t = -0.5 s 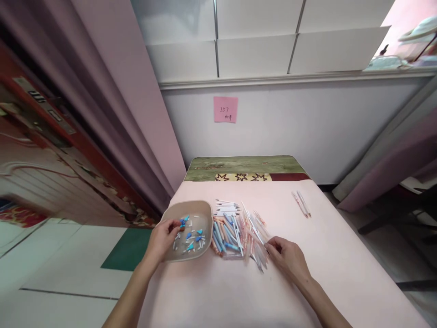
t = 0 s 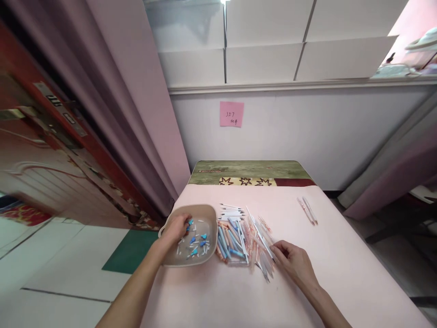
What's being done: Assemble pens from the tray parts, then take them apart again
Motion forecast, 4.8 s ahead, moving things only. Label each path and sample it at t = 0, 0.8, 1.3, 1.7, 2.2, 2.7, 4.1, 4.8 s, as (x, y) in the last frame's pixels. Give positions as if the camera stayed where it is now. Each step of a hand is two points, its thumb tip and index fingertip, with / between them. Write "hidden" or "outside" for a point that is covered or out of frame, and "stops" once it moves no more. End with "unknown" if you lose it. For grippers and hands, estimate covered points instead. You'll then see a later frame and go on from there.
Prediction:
white pen refill: (265, 243) (270, 242) (274, 240) (284, 238) (303, 240) (303, 240) (259, 250) (256, 267)
translucent pink pen barrel: hidden hidden hidden hidden (253, 240) (251, 242) (241, 245) (240, 260)
left hand: (189, 228)/(191, 225) (213, 226)/(213, 229) (227, 242)/(229, 247) (246, 263)/(249, 268) (246, 267)/(248, 272) (253, 239)/(250, 235) (241, 240)/(241, 239) (242, 257)/(242, 257)
right hand: (273, 247)/(276, 257) (276, 248)/(278, 255) (280, 251)/(280, 257) (288, 249)/(289, 257) (251, 232)/(254, 233) (255, 241)/(256, 247) (273, 257)/(272, 262) (280, 262)/(277, 263)

